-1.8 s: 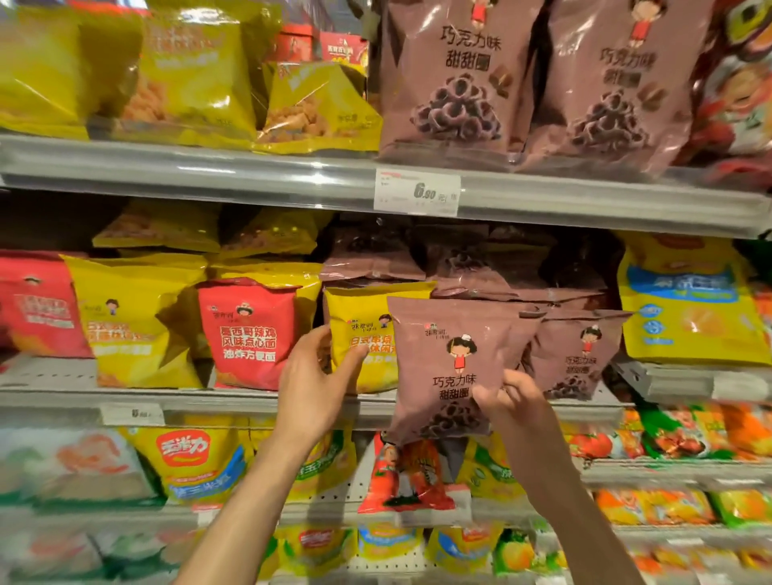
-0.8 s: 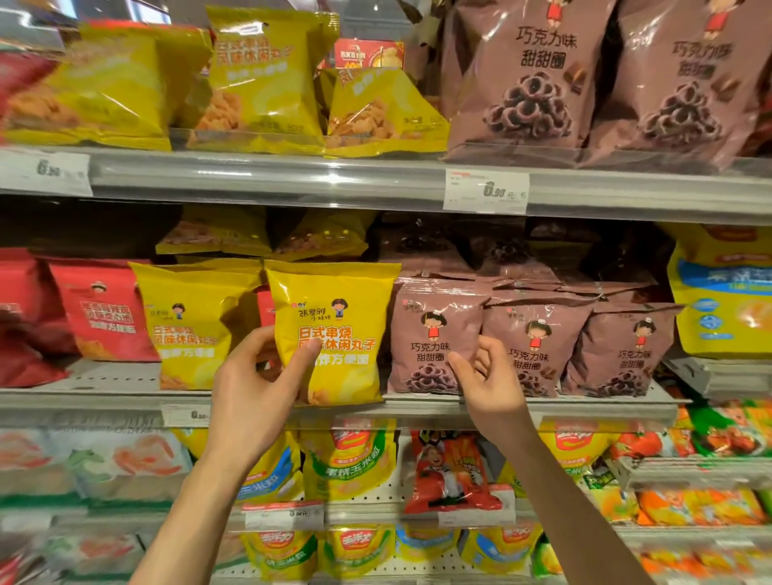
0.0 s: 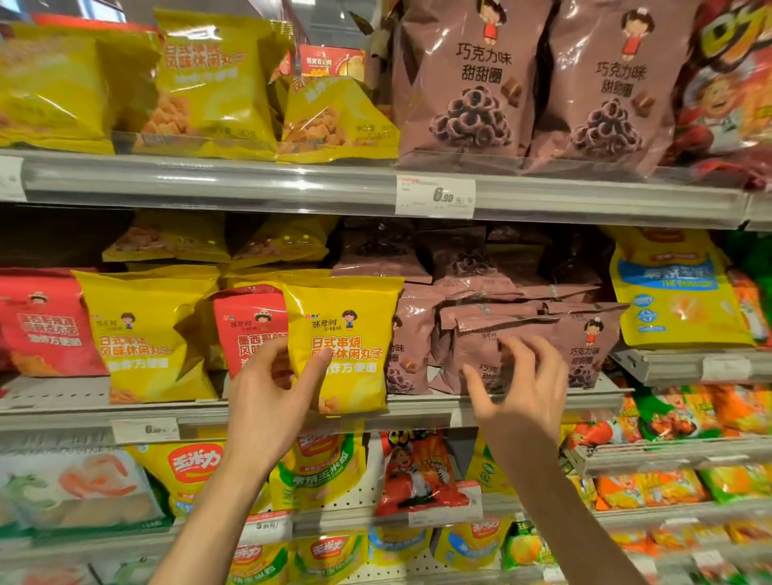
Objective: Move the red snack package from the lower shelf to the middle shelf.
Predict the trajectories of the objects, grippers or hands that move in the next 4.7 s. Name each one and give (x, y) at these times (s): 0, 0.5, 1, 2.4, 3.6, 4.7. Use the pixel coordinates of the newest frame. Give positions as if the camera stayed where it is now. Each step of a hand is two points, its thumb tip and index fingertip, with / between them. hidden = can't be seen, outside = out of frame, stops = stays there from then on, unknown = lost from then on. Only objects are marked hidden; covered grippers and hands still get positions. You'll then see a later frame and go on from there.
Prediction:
brown chocolate donut snack bag: (497, 350) (480, 331) (493, 342) stops
yellow noodle snack bag: (344, 343) (347, 338) (354, 349) (143, 360) (283, 327) (284, 335)
red noodle snack bag: (250, 323) (250, 323) (250, 323) (211, 342) (353, 361) (290, 414)
left hand: (323, 348)/(314, 344) (326, 343)/(319, 339) (333, 355)/(324, 354) (93, 371)/(115, 367) (259, 333)/(252, 333) (177, 395)/(173, 386)
right hand: (473, 365)/(506, 342) (446, 356)/(492, 304) (485, 369)/(510, 340) (266, 343)/(308, 323) (387, 361)/(397, 351) (320, 402)/(333, 395)

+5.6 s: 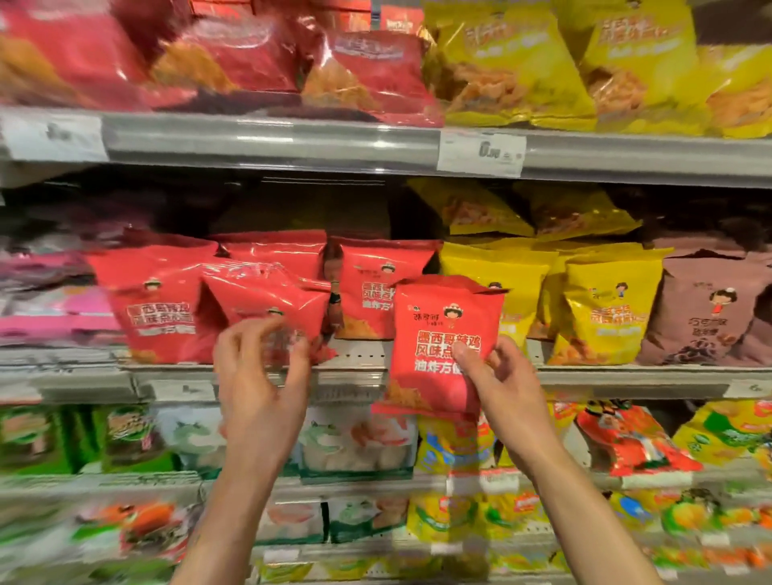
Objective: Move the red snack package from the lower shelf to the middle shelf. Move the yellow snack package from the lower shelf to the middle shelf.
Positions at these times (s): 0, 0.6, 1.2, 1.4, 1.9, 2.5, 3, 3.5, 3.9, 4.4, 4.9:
red noodle snack bag: (443, 346) (377, 305) stops
yellow corn pouch with blue band: (456, 444) (456, 444) (456, 444) (456, 444) (456, 444) (456, 444) (456, 444) (456, 444) (456, 427) (457, 435) (458, 449)
left hand: (301, 339)/(288, 323) (301, 307)/(286, 272) (276, 314)/(262, 284) (274, 336)/(271, 321) (372, 439)/(379, 433) (471, 456)/(475, 448) (448, 418)/(430, 400) (440, 408)/(434, 400) (438, 403)/(428, 396) (447, 409)/(437, 423) (446, 440)/(440, 438)
right hand: (458, 350)/(461, 341) (384, 302)/(395, 292) (406, 325)/(419, 309) (439, 356)/(440, 356) (565, 474)/(560, 475) (613, 453)/(615, 460) (535, 413)/(532, 407) (524, 405)/(527, 404) (522, 401)/(532, 404) (510, 410)/(507, 420) (517, 428)/(514, 439)

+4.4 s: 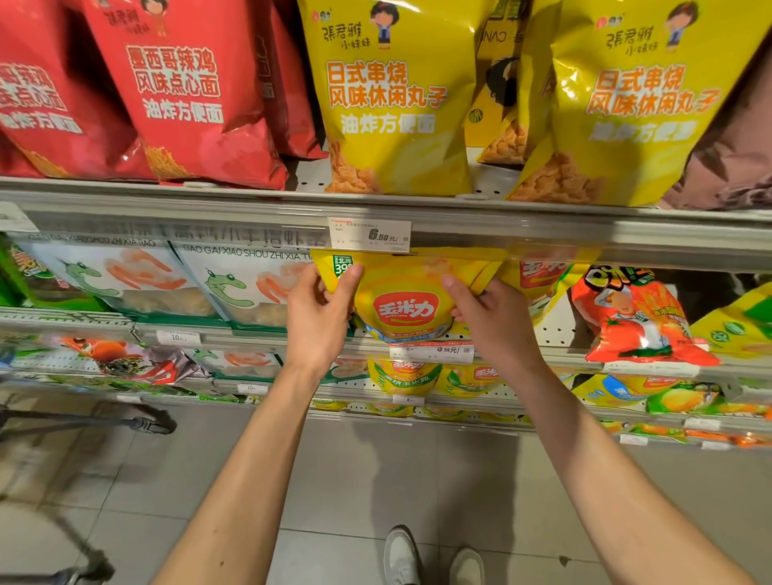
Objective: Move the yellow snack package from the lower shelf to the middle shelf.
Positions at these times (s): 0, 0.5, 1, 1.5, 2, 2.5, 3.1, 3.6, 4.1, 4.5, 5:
yellow corn pouch with blue band: (407, 302) (402, 317) (403, 307) (467, 316) (643, 341) (753, 350) (717, 338) (700, 335) (683, 332) (666, 330) (667, 330)
yellow corn pouch with green band: (742, 326) (742, 326) (742, 326) (742, 326) (742, 326) (742, 326) (751, 302) (730, 296) (725, 298) (730, 313) (736, 316)
left hand: (356, 265)/(347, 283) (344, 305)/(339, 301) (381, 339)/(344, 289) (465, 354)/(432, 304) (755, 393)/(686, 338) outside outside outside outside/(770, 345) outside/(744, 341) outside/(745, 343)
right hand: (449, 274)/(445, 286) (445, 298)/(436, 311) (464, 257)/(465, 300) (562, 333)/(553, 314) outside outside outside outside outside outside outside

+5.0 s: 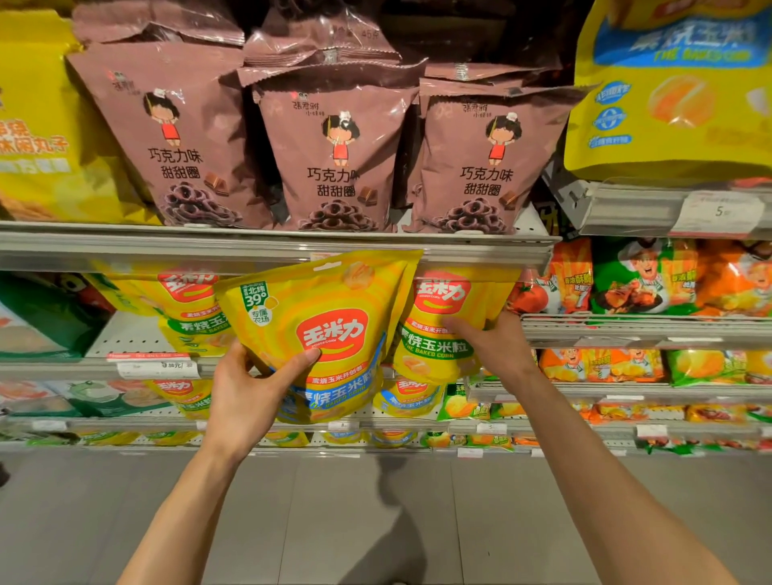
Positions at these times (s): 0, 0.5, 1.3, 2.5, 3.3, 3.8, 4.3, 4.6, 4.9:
yellow corn pouch with blue band: (326, 334) (345, 344) (433, 312) (434, 316) (428, 304) (435, 303) (430, 298) (424, 314) (424, 314)
yellow corn pouch with green band: (449, 323) (477, 374) (577, 385) (534, 382) (507, 375) (501, 387) (495, 386) (492, 381) (444, 365)
left hand: (309, 354)/(287, 335) (326, 361)/(305, 336) (417, 326)/(398, 311) (434, 314)/(412, 326) (438, 297)/(409, 315) (433, 307)/(421, 315) (412, 308)/(389, 297) (357, 345)/(354, 331) (371, 399)/(362, 366)
right hand: (446, 319)/(455, 304) (484, 386)/(494, 368) (587, 413)/(601, 390) (540, 408)/(551, 385) (511, 391)/(523, 375) (511, 404)/(521, 383) (505, 402)/(516, 379) (499, 403)/(509, 378) (442, 395)/(452, 364)

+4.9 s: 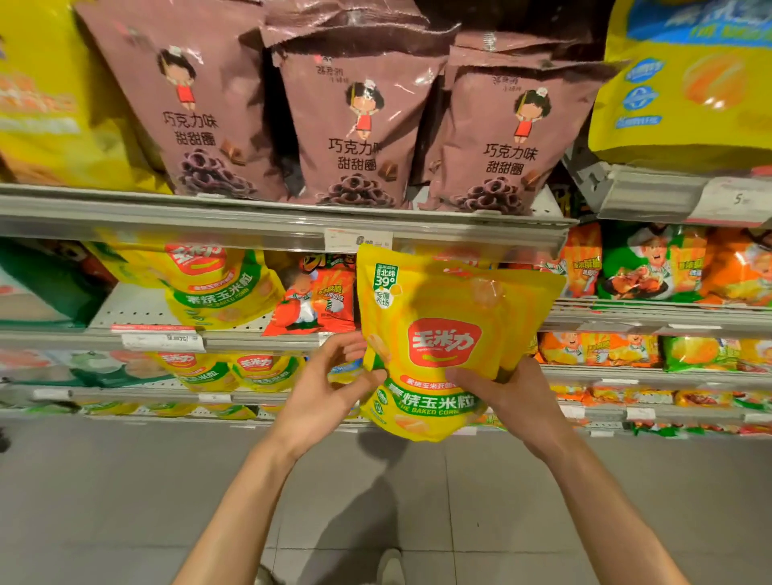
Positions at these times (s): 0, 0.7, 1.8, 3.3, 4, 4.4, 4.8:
yellow corn pouch with green band: (446, 344) (146, 326) (67, 274) (85, 277) (72, 271) (81, 271) (79, 278)
yellow corn pouch with green band: (211, 283) (211, 283) (211, 283) (211, 283) (211, 283) (190, 274) (197, 279)
left hand: (379, 375)/(370, 342) (62, 373)/(53, 339) outside (1, 254)/outside outside (13, 270)/outside outside
right hand: (451, 371)/(460, 342) (103, 363)/(139, 334) (57, 291)/(56, 284) (88, 257)/(91, 273) (126, 273)/(141, 270) (162, 262)/(191, 240) (198, 301)/(198, 297)

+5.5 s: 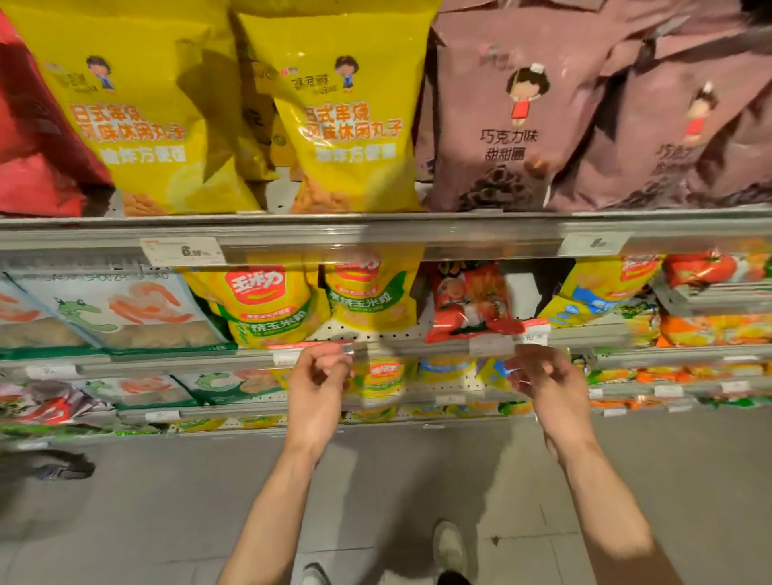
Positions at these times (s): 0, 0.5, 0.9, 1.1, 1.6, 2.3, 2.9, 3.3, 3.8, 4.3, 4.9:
red tomato potato snack bag: (470, 302) (476, 302) (481, 306) (482, 316) (505, 394) outside outside outside outside outside outside
left hand: (340, 365)/(340, 354) (444, 316)/(438, 300) (452, 303)/(442, 295) (456, 302)/(444, 301) (469, 374)/(459, 347) outside/(737, 285) outside outside outside outside outside
right hand: (522, 362)/(518, 364) (505, 297)/(503, 299) (493, 294)/(499, 287) (505, 314)/(510, 298) (537, 390)/(531, 382) outside outside outside outside outside outside

